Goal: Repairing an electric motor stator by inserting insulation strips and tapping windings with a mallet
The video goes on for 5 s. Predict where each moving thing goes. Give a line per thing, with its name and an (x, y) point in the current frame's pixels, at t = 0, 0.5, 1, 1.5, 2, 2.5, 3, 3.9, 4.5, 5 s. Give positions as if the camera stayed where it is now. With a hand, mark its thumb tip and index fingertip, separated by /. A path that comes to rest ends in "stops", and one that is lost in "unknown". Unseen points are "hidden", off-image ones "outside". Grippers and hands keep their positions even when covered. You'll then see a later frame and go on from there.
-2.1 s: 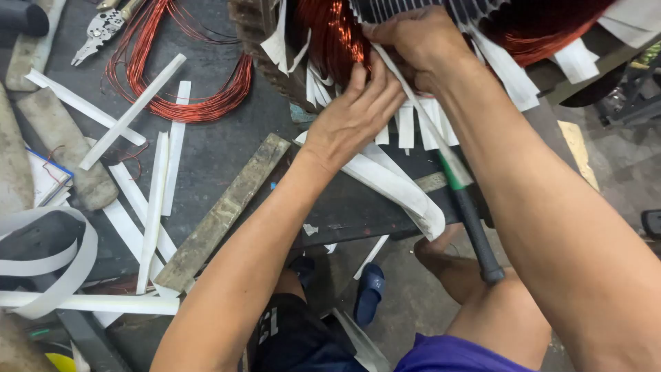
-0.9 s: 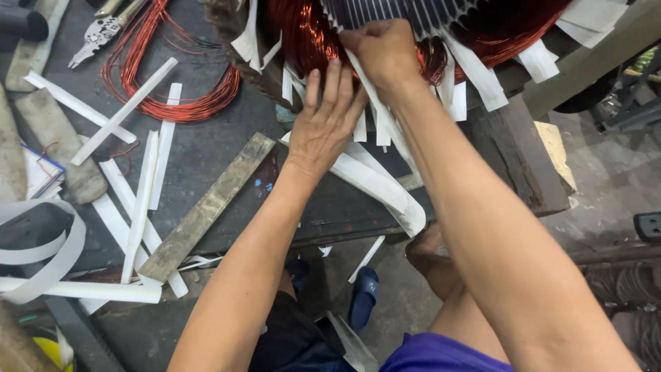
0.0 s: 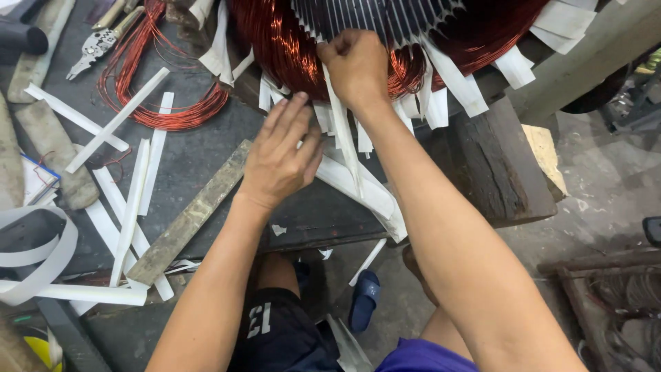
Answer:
folded white insulation strip: (343, 129) (343, 121) (355, 118) (344, 122) (350, 134) (340, 137) (350, 144) (340, 146) (329, 115) (329, 115)
left hand: (325, 139)/(316, 129) (338, 134)/(338, 119) (305, 123)/(312, 110) (332, 106)/(328, 90) (342, 104)/(337, 87) (343, 107)/(334, 88) (322, 100)/(331, 88) (322, 124)/(329, 106) (253, 150)/(255, 137) (226, 212)/(192, 202)
right hand: (319, 45)/(325, 59) (315, 43)/(325, 57) (325, 28)/(321, 52) (321, 44)/(321, 44) (323, 40)/(325, 41) (318, 45)/(315, 39) (319, 40)/(316, 34) (323, 42)/(323, 44) (391, 191)/(383, 179) (421, 188)/(430, 153)

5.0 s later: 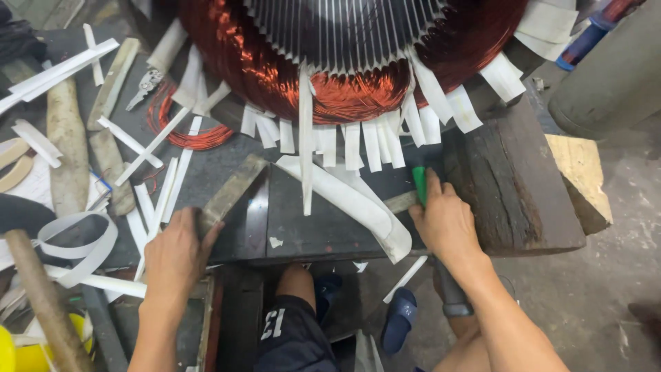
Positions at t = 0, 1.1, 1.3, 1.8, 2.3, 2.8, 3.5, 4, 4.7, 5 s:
rubber mallet with green and black handle: (423, 196) (460, 255) (442, 216) (395, 109) (386, 67) (356, 93) (389, 64) (378, 75) (357, 94) (377, 68)
dark red flat bar: (253, 215) (211, 180) (195, 171) (308, 70) (310, 64) (314, 76) (310, 64) (314, 62) (318, 72) (314, 60)
left hand: (221, 225)/(196, 215) (205, 202)/(198, 220) (212, 205)/(205, 195) (320, 121)/(289, 88) (325, 114)/(303, 95) (319, 112)/(301, 102) (320, 115)/(298, 103) (321, 107)/(304, 97) (323, 101)/(299, 91) (323, 109)/(298, 93)
right hand: (417, 209)/(430, 172) (461, 299)/(474, 225) (438, 243)/(441, 174) (375, 123)/(390, 57) (369, 80)/(377, 24) (345, 107)/(343, 66) (372, 77)/(380, 24) (362, 90)/(368, 42) (341, 105)/(349, 59) (358, 83)/(374, 27)

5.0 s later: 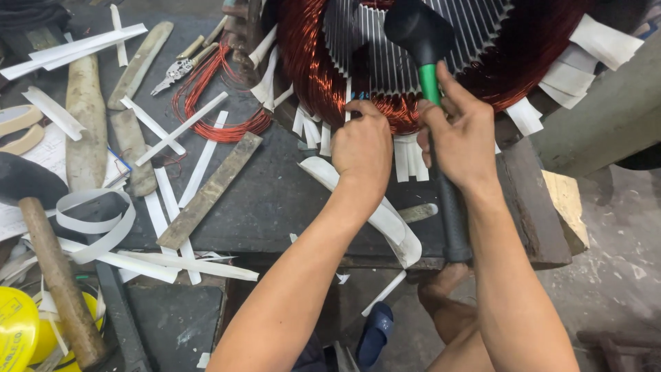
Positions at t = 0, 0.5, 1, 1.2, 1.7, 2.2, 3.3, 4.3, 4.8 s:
rubber mallet with green and black handle: (432, 93) (403, 112) (405, 112) (398, 118) (428, 97) (447, 81) (397, 102) (412, 95) (434, 84)
dark red flat bar: (360, 77) (362, 91) (360, 89) (362, 92) (358, 74) (362, 77) (364, 82) (360, 78) (360, 71)
right hand: (420, 103)/(438, 60) (399, 121)/(403, 90) (399, 123)/(404, 92) (398, 130)/(394, 94) (416, 107)/(429, 67) (434, 92)/(450, 46) (390, 112)/(390, 81) (404, 103)/(413, 69) (424, 89)/(437, 53)

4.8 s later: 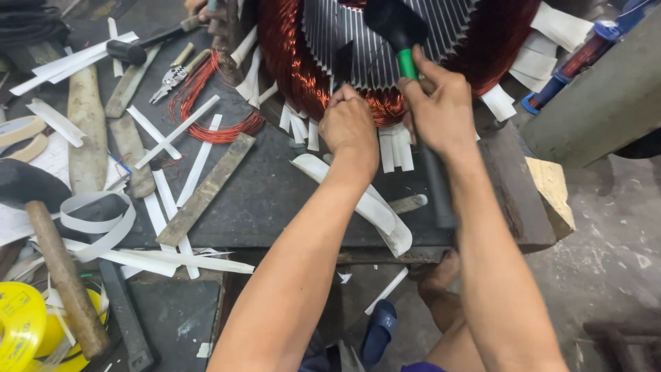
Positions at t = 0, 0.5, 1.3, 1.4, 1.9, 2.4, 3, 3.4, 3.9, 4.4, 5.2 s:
rubber mallet with green and black handle: (410, 74) (410, 71) (382, 81) (403, 83) (412, 207) hidden hidden hidden hidden (404, 202) (404, 202)
folded white insulation strip: (332, 87) (332, 87) (332, 87) (332, 87) (332, 87) (339, 124) (286, 178) (258, 145) stops
dark red flat bar: (343, 67) (340, 62) (340, 78) (340, 72) (273, 189) (290, 188) stops
left hand: (349, 104)/(332, 104) (344, 104)/(342, 107) (332, 111)/(326, 102) (333, 110)/(333, 105) (252, 213)/(241, 214) (343, 133)/(320, 141) (262, 205)/(253, 206) (326, 140)/(340, 105) (340, 112)/(343, 99) (340, 106)/(341, 96) (336, 107)/(337, 95)
right hand: (400, 79)/(412, 45) (403, 81)/(408, 41) (372, 86)/(375, 53) (397, 90)/(400, 52) (406, 213)/(406, 187) (355, 127)/(341, 98) (350, 118)/(340, 106) (349, 119)/(339, 106) (355, 128)/(345, 111) (360, 91)/(367, 82) (349, 113)/(339, 100)

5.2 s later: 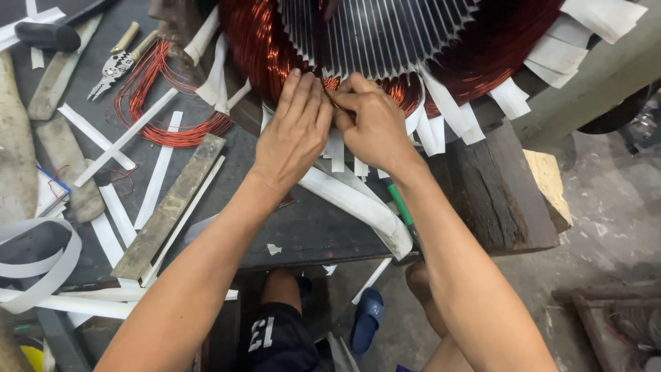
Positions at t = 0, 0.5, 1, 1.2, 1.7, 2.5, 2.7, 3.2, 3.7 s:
folded white insulation strip: (229, 296) (229, 296) (229, 296) (229, 296) (229, 296) (229, 296) (229, 296) (204, 280) (309, 223)
left hand: (324, 109)/(324, 95) (321, 111)/(324, 95) (324, 114)/(332, 87) (329, 108)/(332, 94) (329, 102)/(327, 102) (335, 104)/(330, 107) (338, 102)/(331, 102) (337, 108)/(332, 103) (342, 108)/(332, 105)
right hand: (338, 114)/(325, 98) (334, 116)/(330, 110) (336, 118)/(339, 117) (342, 128)/(340, 119) (393, 253)/(381, 245) (242, 241)/(211, 237) (243, 243)/(212, 242) (248, 272)/(230, 266) (355, 238)/(346, 220)

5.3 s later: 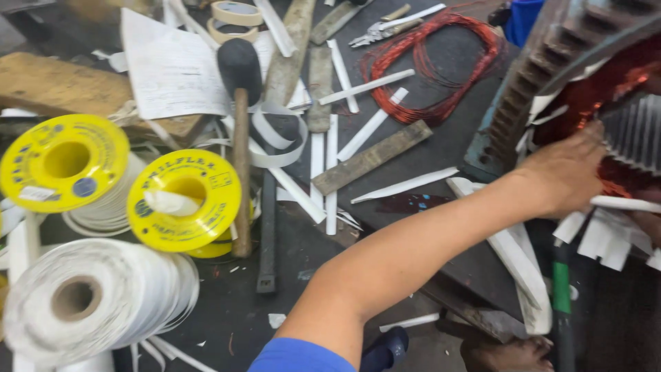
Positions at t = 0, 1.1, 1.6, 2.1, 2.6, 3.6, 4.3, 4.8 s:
folded white insulation strip: (405, 185) (405, 185) (405, 185) (405, 185) (405, 185) (451, 206) (579, 143) (578, 141)
folded white insulation strip: hidden (562, 261) (476, 220) (469, 240) (492, 259) (615, 262) stops
wide white flat paddle: (504, 246) (504, 246) (504, 246) (491, 229) (525, 248) stops
left hand: (588, 201)/(601, 173) (621, 209)/(597, 189) (588, 176)/(619, 172) (577, 166)/(620, 159) (573, 163)/(605, 153) (563, 176)/(585, 167) (580, 174)/(597, 161) (583, 174)/(599, 162)

